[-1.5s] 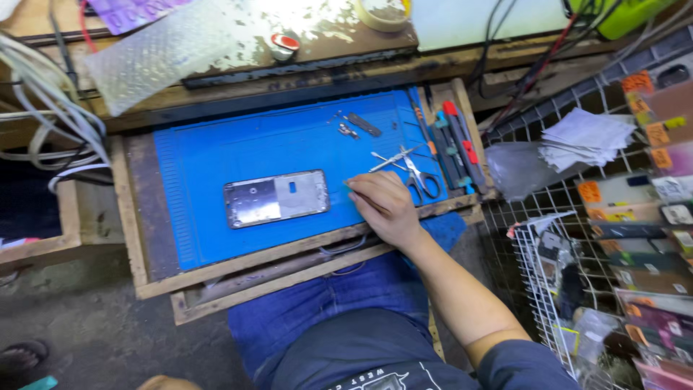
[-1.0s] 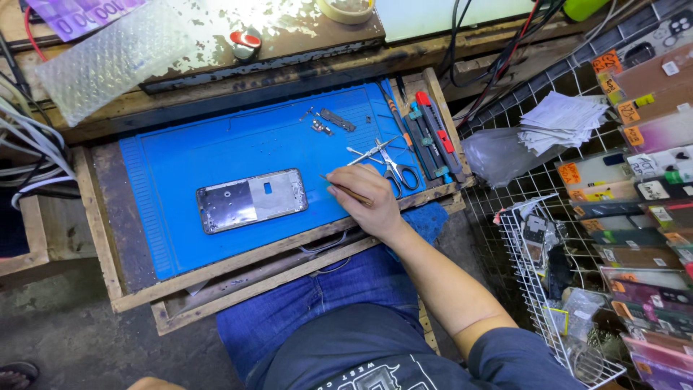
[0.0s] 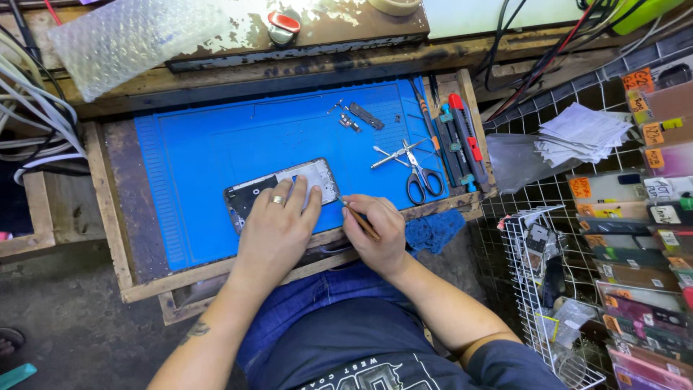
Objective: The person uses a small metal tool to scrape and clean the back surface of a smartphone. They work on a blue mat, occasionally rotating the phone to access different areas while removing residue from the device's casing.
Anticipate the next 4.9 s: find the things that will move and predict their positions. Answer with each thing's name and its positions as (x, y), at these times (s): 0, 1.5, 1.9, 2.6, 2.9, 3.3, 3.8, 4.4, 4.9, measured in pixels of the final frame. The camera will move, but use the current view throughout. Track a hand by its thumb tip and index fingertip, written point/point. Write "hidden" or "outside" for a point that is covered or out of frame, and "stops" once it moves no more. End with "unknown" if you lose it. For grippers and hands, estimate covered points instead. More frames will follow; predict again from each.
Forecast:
opened smartphone frame: (280, 196) (296, 226) (295, 223) (291, 222) (286, 224) (288, 228) (287, 225) (285, 230) (280, 230)
thin metal scraping tool: (361, 220) (367, 249) (367, 244) (361, 234) (354, 226) (365, 201) (368, 189) (333, 198) (283, 205)
left hand: (306, 216)/(312, 187) (323, 246)/(326, 218) (323, 246)/(325, 218) (321, 244)/(323, 217) (319, 244)/(320, 217) (317, 246)/(319, 221) (315, 246)/(317, 222) (317, 250)/(317, 225) (315, 252)/(311, 231)
right hand: (344, 211)/(351, 205) (355, 234)/(359, 232) (354, 233)/(356, 231) (346, 221)/(349, 218) (341, 213)/(344, 209) (349, 202)/(350, 196) (349, 198)/(352, 194) (321, 209)/(315, 203) (271, 219)/(273, 215)

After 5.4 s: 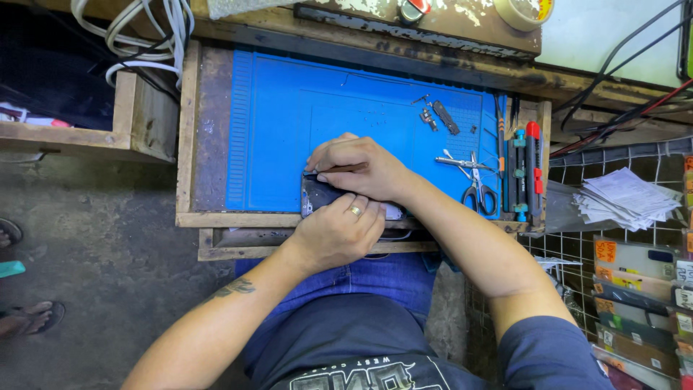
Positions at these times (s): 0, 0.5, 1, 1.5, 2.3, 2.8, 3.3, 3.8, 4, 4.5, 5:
opened smartphone frame: (353, 196) (370, 204) (384, 224) (374, 231) stops
thin metal scraping tool: (338, 169) (408, 194) (421, 260) (421, 218) (415, 217) (427, 204) (431, 200) (424, 195) (426, 196) (419, 194) (426, 195)
left hand: (370, 230)/(375, 207) (383, 241)/(392, 220) (366, 240)/(390, 217) (357, 247)/(382, 226) stops
right hand: (323, 181)/(319, 175) (399, 197)/(389, 184) (407, 251)/(407, 229) (409, 209)/(411, 197) (405, 209)/(408, 199) (415, 201)/(411, 190) (417, 199)/(413, 190) (412, 199)/(407, 190) stops

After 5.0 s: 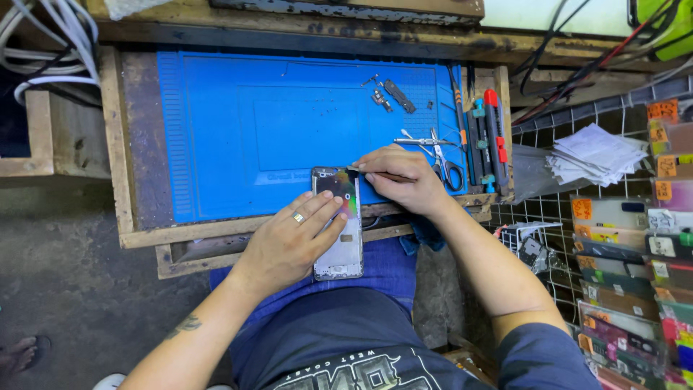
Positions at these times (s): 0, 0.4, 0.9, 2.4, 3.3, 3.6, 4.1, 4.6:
thin metal scraping tool: (382, 174) (366, 175) (362, 172) (362, 173) (354, 171) (353, 171) (350, 169) (377, 168)
right hand: (365, 177)/(360, 168) (352, 181)/(345, 172) (349, 178)/(343, 169) (348, 177)/(342, 169) (341, 178)/(337, 170) (338, 178)/(333, 170) (335, 177)/(329, 171) (360, 172)/(350, 159)

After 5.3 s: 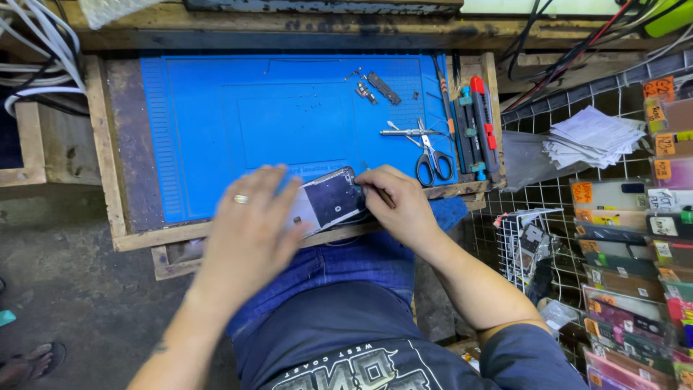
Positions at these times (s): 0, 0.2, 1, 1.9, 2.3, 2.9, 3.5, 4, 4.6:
thin metal scraping tool: (377, 192) (388, 194) (376, 196) (380, 173) (380, 173) (374, 175) (371, 176) (374, 176) (361, 178)
left hand: (300, 226)/(292, 180) (323, 234)/(326, 193) (313, 228)/(323, 189) stops
right hand: (370, 192)/(362, 182) (372, 186)/(367, 171) (362, 190)/(360, 179) (367, 178)/(361, 172) (367, 181)/(363, 176) (366, 184)/(362, 179) (359, 184)/(354, 179) (355, 186)/(349, 179) (351, 185)/(346, 180)

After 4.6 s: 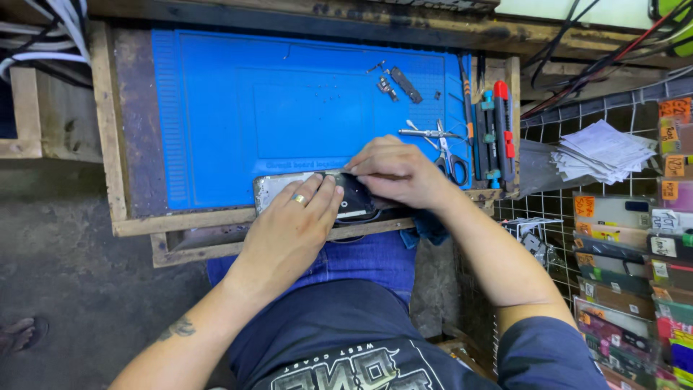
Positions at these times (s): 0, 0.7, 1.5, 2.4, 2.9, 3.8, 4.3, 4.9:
thin metal scraping tool: (378, 174) (378, 174) (383, 175) (366, 178) (362, 177) (352, 179) (335, 177) (339, 173)
left hand: (323, 221)/(336, 185) (321, 221)/(334, 183) (323, 220)/(332, 186) (324, 221)/(331, 188) (323, 221)/(330, 188) (322, 221)/(328, 189) (322, 221)/(324, 191) (318, 222)/(320, 190)
right hand: (367, 181)/(362, 176) (362, 182)/(359, 175) (362, 177)/(356, 170) (352, 183)/(345, 175) (348, 186)/(340, 177) (341, 185)/(333, 177) (322, 186)/(317, 179) (319, 186)/(313, 178)

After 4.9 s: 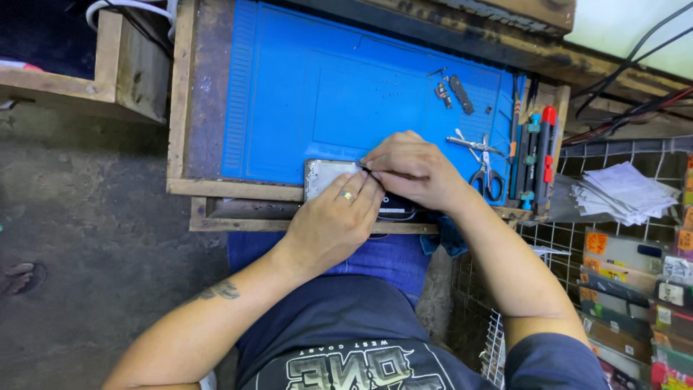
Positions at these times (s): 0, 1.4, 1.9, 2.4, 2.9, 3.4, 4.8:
thin metal scraping tool: (393, 172) (378, 174) (357, 167) (353, 166) (344, 164) (456, 170) (434, 206)
left hand: (367, 215)/(375, 185) (367, 215)/(372, 190) (368, 215)/(371, 198) (370, 214)/(369, 200) (366, 214)/(369, 195) (363, 210)/(377, 181) (359, 212)/(376, 182)
right hand: (371, 181)/(367, 172) (354, 174)/(347, 164) (344, 176)/(337, 168) (338, 173)/(331, 165) (330, 171)/(320, 159) (437, 170)/(435, 156) (426, 210)/(413, 199)

